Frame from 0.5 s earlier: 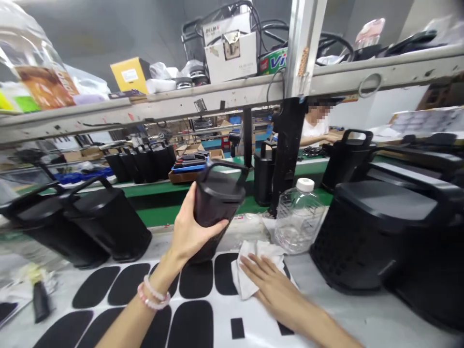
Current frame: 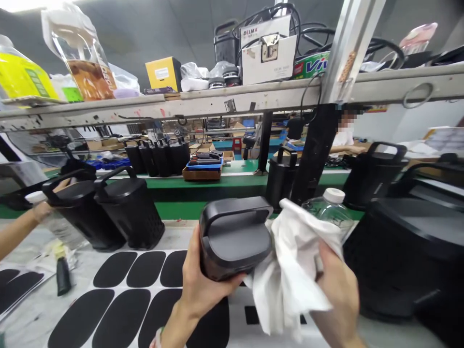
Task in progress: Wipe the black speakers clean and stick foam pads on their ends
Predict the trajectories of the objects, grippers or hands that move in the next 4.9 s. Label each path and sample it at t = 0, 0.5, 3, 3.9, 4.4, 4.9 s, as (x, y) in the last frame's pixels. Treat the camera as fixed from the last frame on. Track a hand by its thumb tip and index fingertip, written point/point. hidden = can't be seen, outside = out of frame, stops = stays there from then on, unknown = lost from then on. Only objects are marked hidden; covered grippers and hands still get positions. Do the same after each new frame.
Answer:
black portable speaker with handle: (233, 240) (218, 222) (241, 235) (267, 249) (225, 229) (189, 212)
white wiping cloth: (291, 266) (237, 272) (291, 211) hidden hidden hidden
left hand: (234, 265)/(196, 225) (225, 247)/(188, 216) (254, 266)/(203, 226) (179, 259)/(196, 247) unknown
right hand: (275, 255)/(268, 240) (253, 260)/(232, 232) (301, 208)/(273, 192) unknown

